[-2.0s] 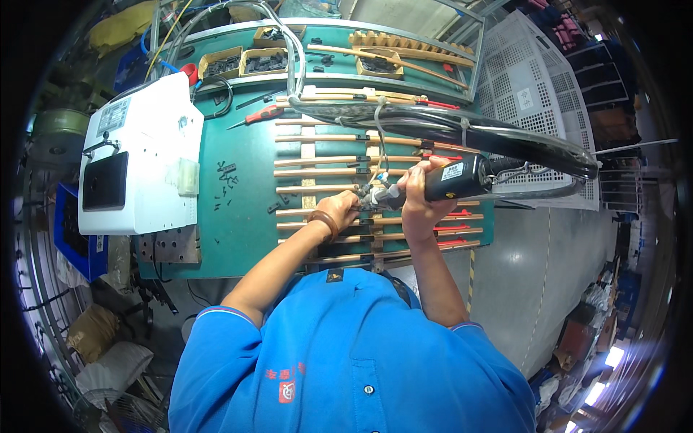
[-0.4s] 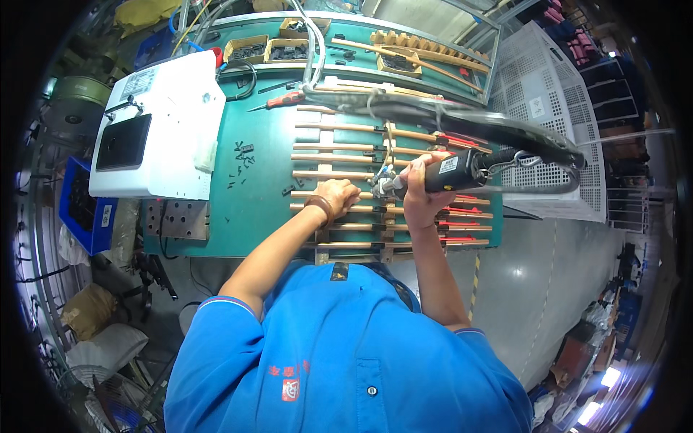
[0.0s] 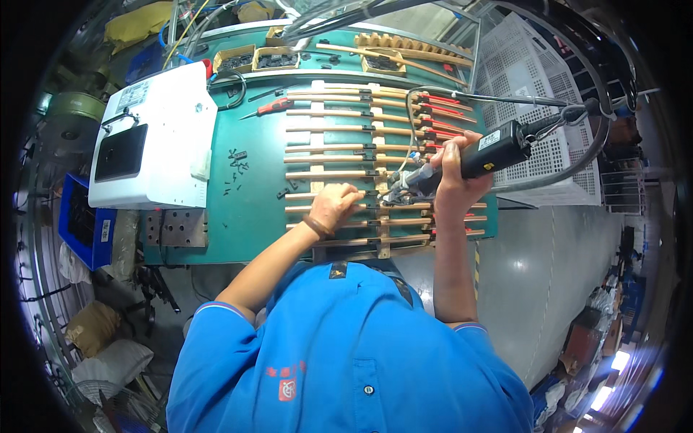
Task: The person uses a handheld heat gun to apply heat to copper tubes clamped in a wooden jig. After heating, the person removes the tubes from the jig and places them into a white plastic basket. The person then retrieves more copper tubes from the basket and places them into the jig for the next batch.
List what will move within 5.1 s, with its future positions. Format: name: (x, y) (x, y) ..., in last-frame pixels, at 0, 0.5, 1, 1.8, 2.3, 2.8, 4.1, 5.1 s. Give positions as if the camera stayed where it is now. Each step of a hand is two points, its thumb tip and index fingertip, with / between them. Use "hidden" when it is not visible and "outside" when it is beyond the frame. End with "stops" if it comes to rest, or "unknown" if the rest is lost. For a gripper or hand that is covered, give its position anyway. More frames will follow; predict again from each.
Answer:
black corded power screwdriver: (468, 161) (455, 172) (446, 178) (433, 184) (432, 167) (422, 172) (485, 165) (464, 169)
left hand: (357, 208)/(359, 198) (363, 214)/(362, 207) (366, 213)/(361, 206) (351, 214)/(351, 207) (352, 211)/(350, 204) (351, 212)/(349, 205) (267, 180)/(264, 174) (279, 205)/(276, 196)
right hand: (447, 148)/(462, 134) (429, 158)/(445, 144) (415, 168)/(436, 155) (395, 178)/(418, 161) (404, 162)/(422, 143) (393, 167)/(405, 153) (467, 151)/(479, 135) (441, 157)/(454, 141)

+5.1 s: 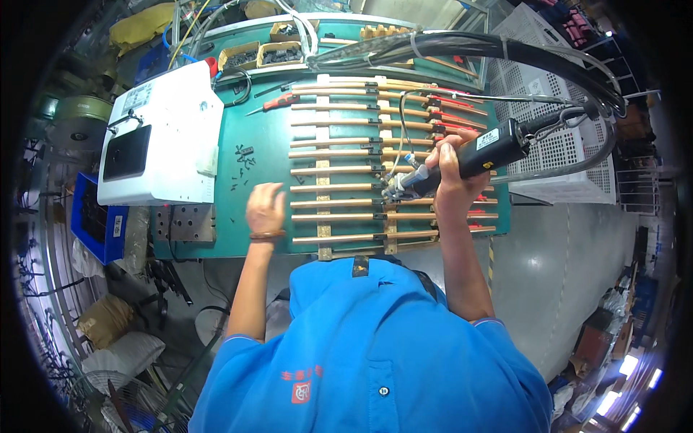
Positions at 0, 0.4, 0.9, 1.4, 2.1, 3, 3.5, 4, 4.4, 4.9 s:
black corded power screwdriver: (468, 159) (455, 183) (458, 183) (453, 189) (445, 194) (434, 197) (465, 189) (466, 214) (455, 219) (449, 222)
left hand: (285, 199)/(281, 189) (370, 224)/(370, 214) (372, 222)/(369, 215) (374, 222)/(366, 215) (370, 222)/(365, 214) (356, 219)/(355, 212) (358, 220)/(356, 213) (372, 241)/(372, 234) (372, 239)/(366, 235) (370, 238)/(365, 233)
right hand: (443, 147)/(456, 131) (425, 172)/(442, 153) (426, 172)/(444, 155) (417, 177)/(439, 159) (407, 182)/(429, 165) (398, 187)/(414, 171) (437, 166)/(452, 152) (436, 194)/(451, 178) (419, 203)/(441, 186) (409, 206)/(431, 189)

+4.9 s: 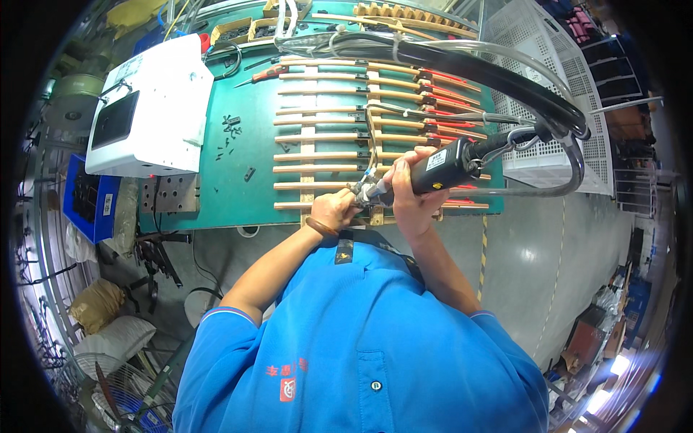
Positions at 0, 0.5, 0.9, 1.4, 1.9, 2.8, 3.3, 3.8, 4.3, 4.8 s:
black corded power screwdriver: (433, 173) (412, 186) (413, 171) (402, 183) (459, 115) (481, 72) (488, 65) stops
bundle of copper tubes with red and black fittings: (374, 135) (374, 135) (374, 135) (374, 135) (374, 135) (374, 135) (374, 135) (386, 146) (396, 134) (389, 129)
left hand: (356, 209)/(351, 203) (346, 209)/(344, 204) (347, 207)/(343, 199) (348, 207)/(344, 201) (348, 207)/(345, 199) (361, 214)/(360, 204) (349, 220)/(347, 214) (377, 187)/(376, 186) (371, 178)/(379, 183) (388, 165)/(393, 164)
right hand: (393, 165)/(416, 147) (378, 180)/(390, 167) (377, 167)/(398, 141) (369, 179)/(381, 166) (427, 100)/(443, 82) (442, 64)/(473, 46) (462, 209)/(467, 180) (464, 206)/(459, 186) (466, 196)/(461, 174) (469, 188)/(462, 156)

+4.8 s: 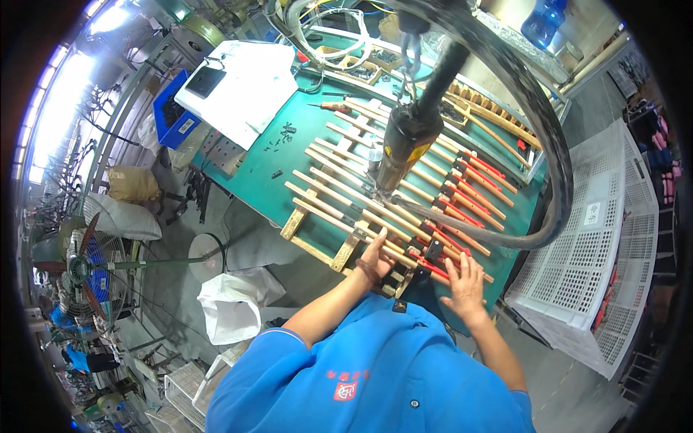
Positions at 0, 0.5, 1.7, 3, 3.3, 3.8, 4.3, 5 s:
bundle of copper tubes with red and black fittings: (401, 200) (416, 197) (405, 197) (435, 195) (496, 256) (606, 307) (642, 301) (591, 314)
left hand: (384, 230)/(391, 233) (389, 222)/(398, 229) (376, 207)/(389, 207) (419, 186)/(437, 179) (489, 245)/(504, 247) (622, 326)/(624, 311) (653, 319)/(650, 309) (603, 312)/(603, 307)
right hand: (448, 293)/(453, 259) (467, 271)/(463, 241) (433, 157)/(440, 139) (432, 191)/(413, 166) (503, 255)/(495, 217) (624, 354)/(646, 317) (654, 328)/(656, 322) (595, 340)/(600, 330)

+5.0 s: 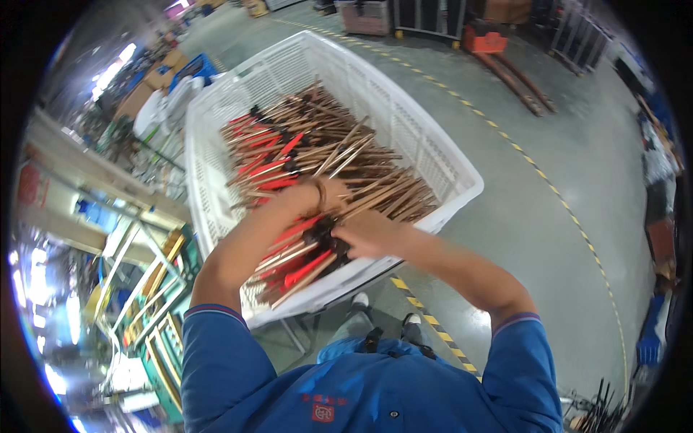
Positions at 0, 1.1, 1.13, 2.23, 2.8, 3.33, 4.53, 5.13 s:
large white plastic basket: (323, 173) (322, 214) (325, 219) (382, 350) (410, 366) (274, 406) stops
left hand: (333, 211)/(338, 199) (317, 355)/(299, 351) (321, 361)/(306, 359) outside outside outside outside outside
right hand: (347, 251)/(336, 239) (413, 307)/(421, 288) (420, 314)/(429, 295) (498, 401)/(506, 396) (505, 423)/(503, 425) outside outside outside

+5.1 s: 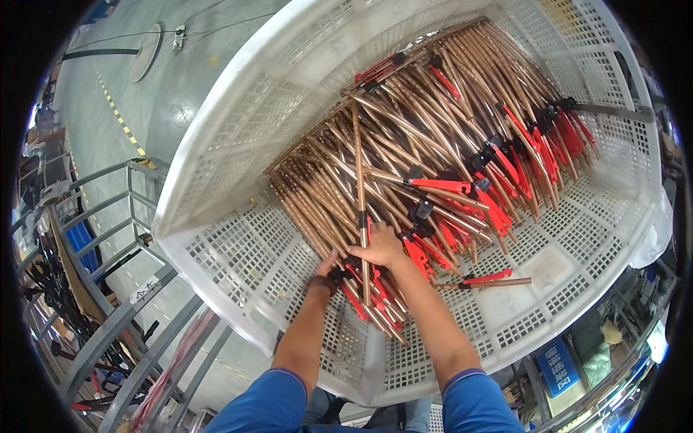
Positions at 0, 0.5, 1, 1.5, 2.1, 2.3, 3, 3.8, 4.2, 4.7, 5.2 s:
bundle of copper tubes with red and black fittings: (344, 254) (353, 251) (365, 280) (481, 296) (571, 331) (586, 323) (599, 357) (595, 336) stops
single copper tube with red lever: hidden hidden hidden hidden hidden hidden hidden hidden (592, 417) (589, 404) (591, 402)
left hand: (334, 248)/(345, 254) (343, 255)/(358, 258) (370, 350)/(401, 345) outside/(544, 427) unknown
right hand: (351, 254)/(367, 227) (368, 269)/(372, 250) (426, 394)/(423, 361) outside unknown

